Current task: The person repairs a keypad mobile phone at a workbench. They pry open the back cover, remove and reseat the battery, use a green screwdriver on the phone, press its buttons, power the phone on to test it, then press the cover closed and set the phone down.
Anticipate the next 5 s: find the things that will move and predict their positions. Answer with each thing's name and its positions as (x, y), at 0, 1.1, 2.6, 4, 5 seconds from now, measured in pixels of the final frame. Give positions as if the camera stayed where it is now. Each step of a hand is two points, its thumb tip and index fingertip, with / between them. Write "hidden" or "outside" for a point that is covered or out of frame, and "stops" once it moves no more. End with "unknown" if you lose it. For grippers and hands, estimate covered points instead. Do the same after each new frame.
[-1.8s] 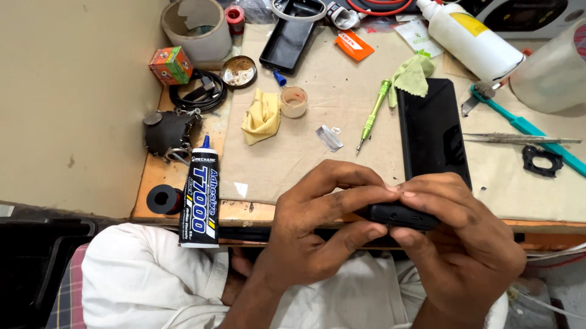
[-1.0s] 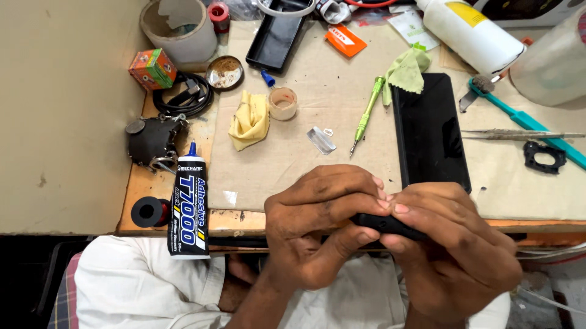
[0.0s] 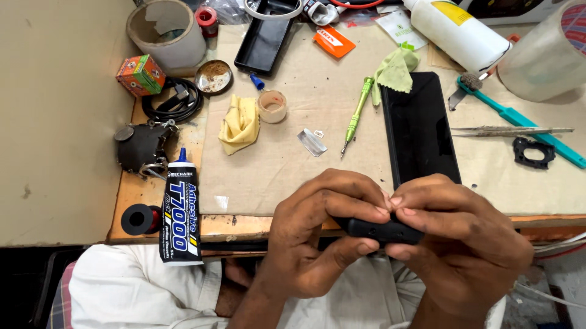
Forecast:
black keypad phone: (382, 229) (387, 250) (403, 204) (396, 206) (465, 249)
left hand: (378, 248)/(378, 216) (389, 276)/(390, 233) (412, 236)/(421, 173) (391, 243)/(377, 197) (463, 266)/(467, 237)
right hand: (384, 248)/(409, 211) (384, 266)/(414, 222) (399, 216)/(454, 214) (398, 221)/(442, 215) (535, 252)/(483, 255)

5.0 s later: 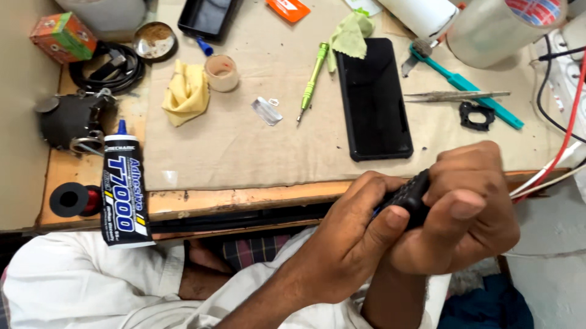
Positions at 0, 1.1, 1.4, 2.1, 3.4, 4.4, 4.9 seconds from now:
black keypad phone: (407, 199) (400, 204) (318, 148) (410, 243) (252, 121) (324, 146) (364, 168)
black phone back cover: hidden hidden (332, 151) hidden (358, 130) (282, 61) (282, 61)
black phone battery: hidden hidden hidden hidden (253, 115) (329, 154) (366, 184)
left hand: (404, 214)/(413, 192) (396, 213)/(407, 194) (322, 150)/(326, 126) (426, 319)/(408, 196) (184, 107)/(263, 77) (300, 226)/(288, 148) (321, 236)/(331, 183)
right hand: (463, 189)/(424, 204) (418, 155)/(418, 188) (348, 204)/(361, 147) (346, 184)/(385, 117) (359, 108)/(379, 81) (333, 195)/(339, 146) (355, 210)/(367, 156)

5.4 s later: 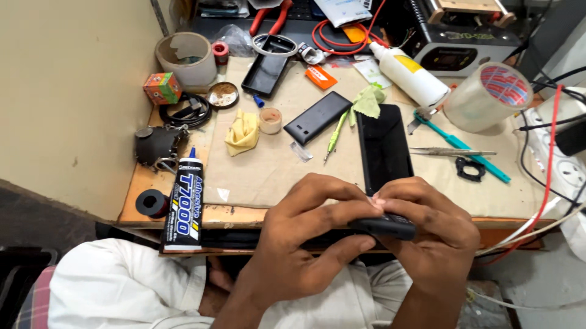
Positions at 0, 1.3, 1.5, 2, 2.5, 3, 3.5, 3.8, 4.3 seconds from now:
black keypad phone: (383, 225) (361, 209) (362, 207) (303, 149) (297, 151) (297, 154) (296, 157) (299, 177) (279, 178)
black phone battery: (394, 218) (337, 179) hidden hidden hidden hidden hidden hidden hidden
left hand: (366, 242)/(370, 206) (351, 212)/(350, 192) (354, 206)/(353, 185) (276, 142)/(273, 129) (270, 133)/(260, 114) (268, 133)/(266, 120) (271, 142)/(256, 119) (277, 173)/(259, 152) (186, 313)/(189, 304)
right hand: (365, 232)/(381, 199) (356, 220)/(376, 198) (357, 209)/(377, 188) (324, 292)/(317, 280) (286, 305)/(289, 297) (279, 286)/(285, 277) (282, 274)/(282, 265) (292, 295)/(287, 285) (285, 313)/(284, 301)

